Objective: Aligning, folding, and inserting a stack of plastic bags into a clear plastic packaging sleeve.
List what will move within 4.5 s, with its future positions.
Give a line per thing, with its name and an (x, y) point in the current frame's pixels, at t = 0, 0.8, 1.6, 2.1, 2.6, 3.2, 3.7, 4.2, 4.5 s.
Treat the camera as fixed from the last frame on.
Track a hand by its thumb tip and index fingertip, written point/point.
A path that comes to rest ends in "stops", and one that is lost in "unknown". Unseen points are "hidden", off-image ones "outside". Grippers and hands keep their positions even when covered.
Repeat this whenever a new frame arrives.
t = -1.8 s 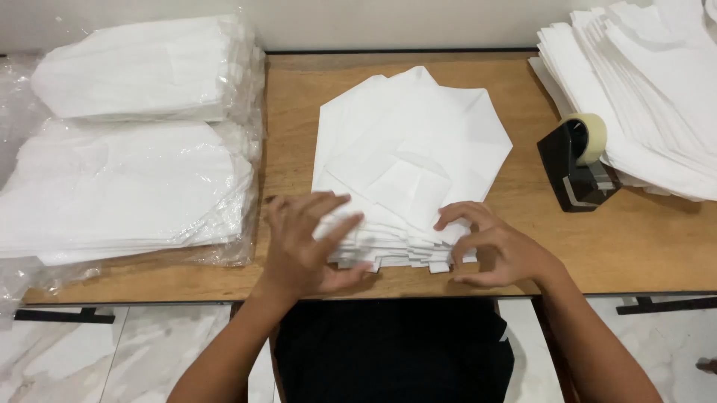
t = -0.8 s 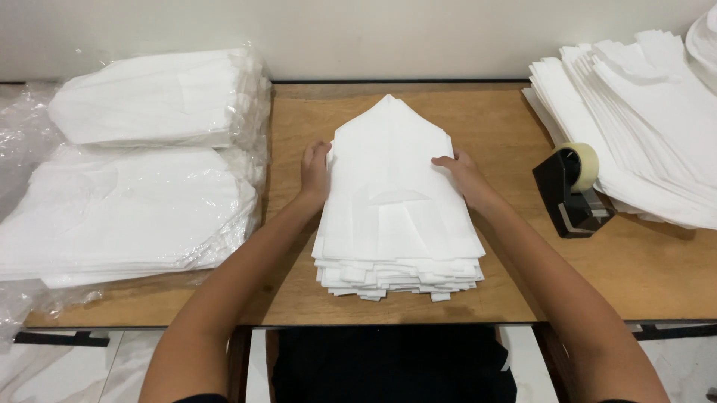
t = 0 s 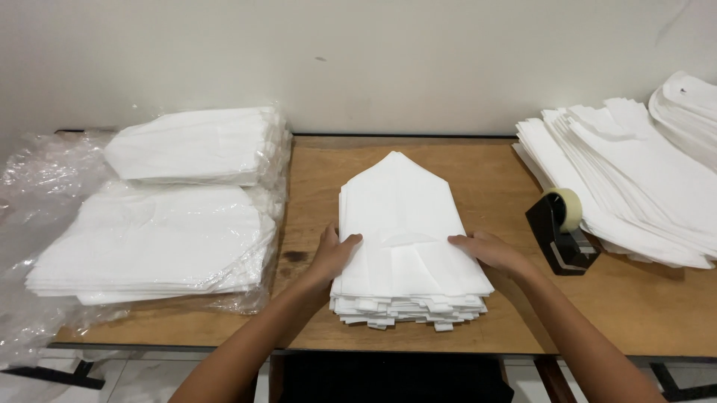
stack of white bags with pointed bottoms: (403, 237) (406, 236) (408, 266) (402, 276) (401, 263) (399, 254) (395, 265) (397, 262) (387, 280)
left hand: (364, 234)/(334, 222) (360, 209)/(361, 230) (445, 249)/(450, 223) (382, 239)/(359, 235) (390, 297)/(362, 307) (363, 241)/(329, 242) (350, 241)/(321, 245) (345, 198)/(314, 201) (338, 185)/(317, 195)
right hand: (443, 236)/(459, 244) (438, 235)/(436, 234) (351, 330)/(349, 342) (446, 252)/(470, 232) (448, 255)/(467, 248) (440, 254)/(446, 268) (430, 265)/(440, 261) (411, 179)/(429, 174) (407, 197)/(418, 183)

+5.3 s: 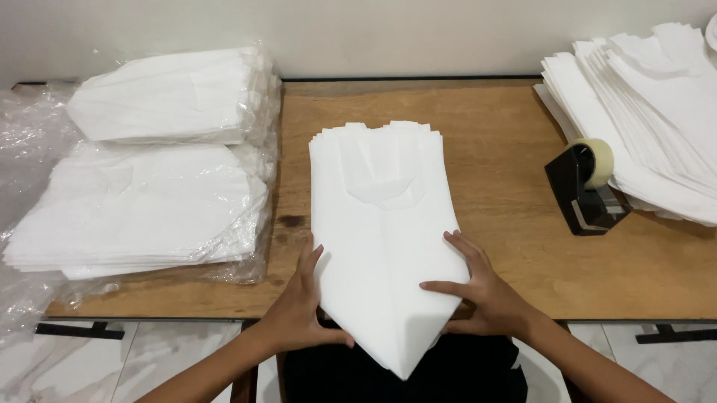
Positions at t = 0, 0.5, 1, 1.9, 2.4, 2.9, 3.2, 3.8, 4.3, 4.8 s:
stack of white bags with pointed bottoms: (387, 237) (389, 230) (394, 226) stops
left hand: (353, 347)/(321, 246) (364, 330)/(339, 242) (378, 320)/(347, 236) (377, 316)/(344, 237) (376, 320)/(343, 238) (373, 336)/(387, 289) (384, 347)/(390, 289) (395, 310)/(391, 309) (393, 300)/(387, 298) (393, 300)/(390, 295)
right hand: (439, 329)/(425, 291) (444, 344)/(428, 263) (439, 327)/(437, 249) (436, 333)/(426, 259) (440, 331)/(431, 258) (438, 321)/(426, 275) (429, 332)/(411, 286) (435, 336)/(424, 302) (433, 308)/(426, 308) (433, 300)/(421, 304)

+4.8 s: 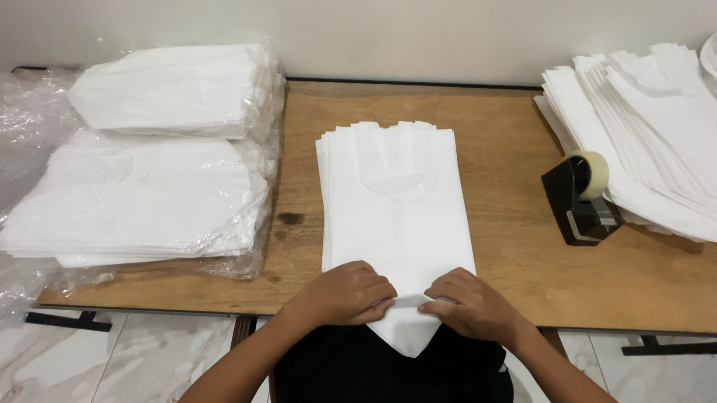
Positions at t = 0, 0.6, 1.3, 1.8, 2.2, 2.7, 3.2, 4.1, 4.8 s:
left hand: (393, 302)/(390, 297) (389, 292)/(402, 274) (383, 310)/(395, 309) (388, 314)/(385, 308) (391, 297)/(384, 293) (385, 305)/(408, 288) (375, 295)/(400, 295) (385, 351)/(409, 308) (392, 288)/(411, 302)
right hand: (432, 303)/(421, 306) (433, 305)/(420, 294) (441, 290)/(429, 288) (435, 308)/(424, 291) (431, 303)/(422, 292) (438, 294)/(444, 291) (426, 332)/(419, 315) (429, 327)/(430, 317) (440, 301)/(451, 302)

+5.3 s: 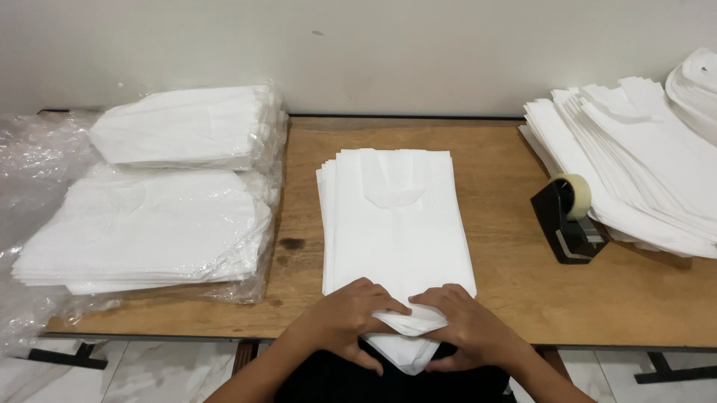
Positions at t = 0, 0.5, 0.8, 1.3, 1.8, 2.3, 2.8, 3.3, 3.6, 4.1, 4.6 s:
stack of white bags with pointed bottoms: (395, 247) (392, 230) (392, 233) (393, 234) (394, 234) (391, 228) stops
left hand: (384, 372)/(407, 330) (387, 312)/(389, 300) (389, 326)/(385, 306) (389, 323)/(396, 310) (387, 304)/(400, 302) (374, 284)/(388, 284) (388, 309)/(401, 294) (372, 285)/(387, 302) (381, 288)/(392, 292) (387, 295)/(396, 308) (377, 287)/(386, 296)
right hand: (420, 365)/(413, 328) (413, 313)/(412, 302) (408, 339)/(406, 304) (407, 324)/(412, 316) (422, 304)/(429, 302) (410, 318)/(401, 302) (425, 301)/(428, 297) (407, 324)/(405, 305) (412, 313)/(418, 307) (427, 301)/(438, 301) (409, 317)/(413, 315)

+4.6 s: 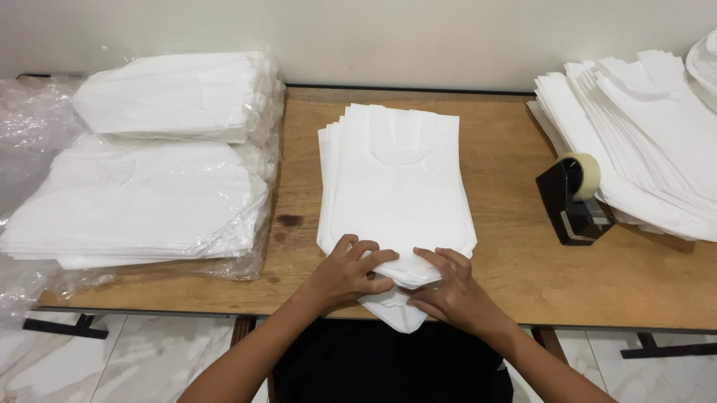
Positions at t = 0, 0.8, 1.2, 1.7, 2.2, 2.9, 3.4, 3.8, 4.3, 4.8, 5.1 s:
left hand: (378, 270)/(387, 279) (383, 281)/(392, 284) (388, 275)/(400, 272) (380, 265)/(390, 260) (382, 266)/(393, 261) (386, 267)/(400, 273) (388, 278)/(395, 272) (392, 279)/(401, 275) (393, 280)/(407, 273) (391, 278)/(399, 271) (396, 285)/(409, 276)
right hand: (410, 300)/(414, 298) (414, 289)/(424, 286) (421, 284)/(424, 283) (408, 293)/(404, 283) (403, 291)/(408, 280) (417, 286)/(425, 283) (415, 289)/(420, 289) (416, 284)/(427, 287) (419, 276)/(427, 282) (409, 287)/(417, 286) (415, 277)/(426, 279)

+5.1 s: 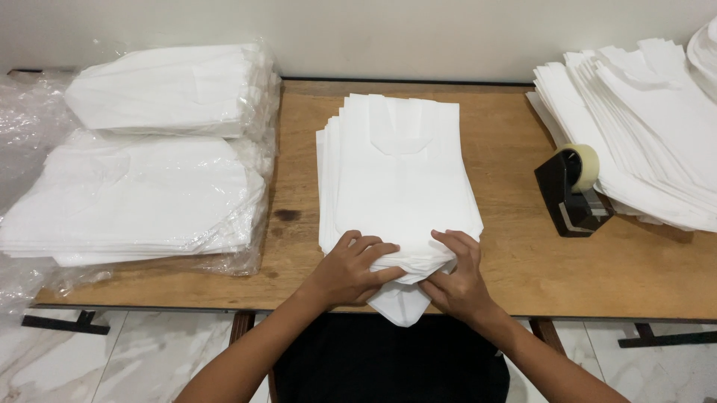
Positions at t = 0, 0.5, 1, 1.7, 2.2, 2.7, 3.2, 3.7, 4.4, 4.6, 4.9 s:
stack of white bags with pointed bottoms: (397, 198) (395, 197) (395, 197) (393, 195) (393, 195) (391, 206) (396, 210) (396, 215) stops
left hand: (393, 280)/(407, 270) (386, 266)/(395, 260) (393, 275)/(401, 266) (385, 265)/(392, 260) (385, 269)/(394, 266) (368, 217)/(361, 189) (337, 123)/(316, 115) (338, 128)/(328, 105) (332, 133)/(335, 105) stops
right hand: (413, 271)/(424, 273) (405, 285)/(409, 279) (412, 273)/(422, 271) (418, 315)/(410, 299) (417, 290)/(421, 286) (450, 222)/(461, 222) (431, 133)/(449, 116) (436, 127)/(440, 113) (428, 129)/(431, 105) stops

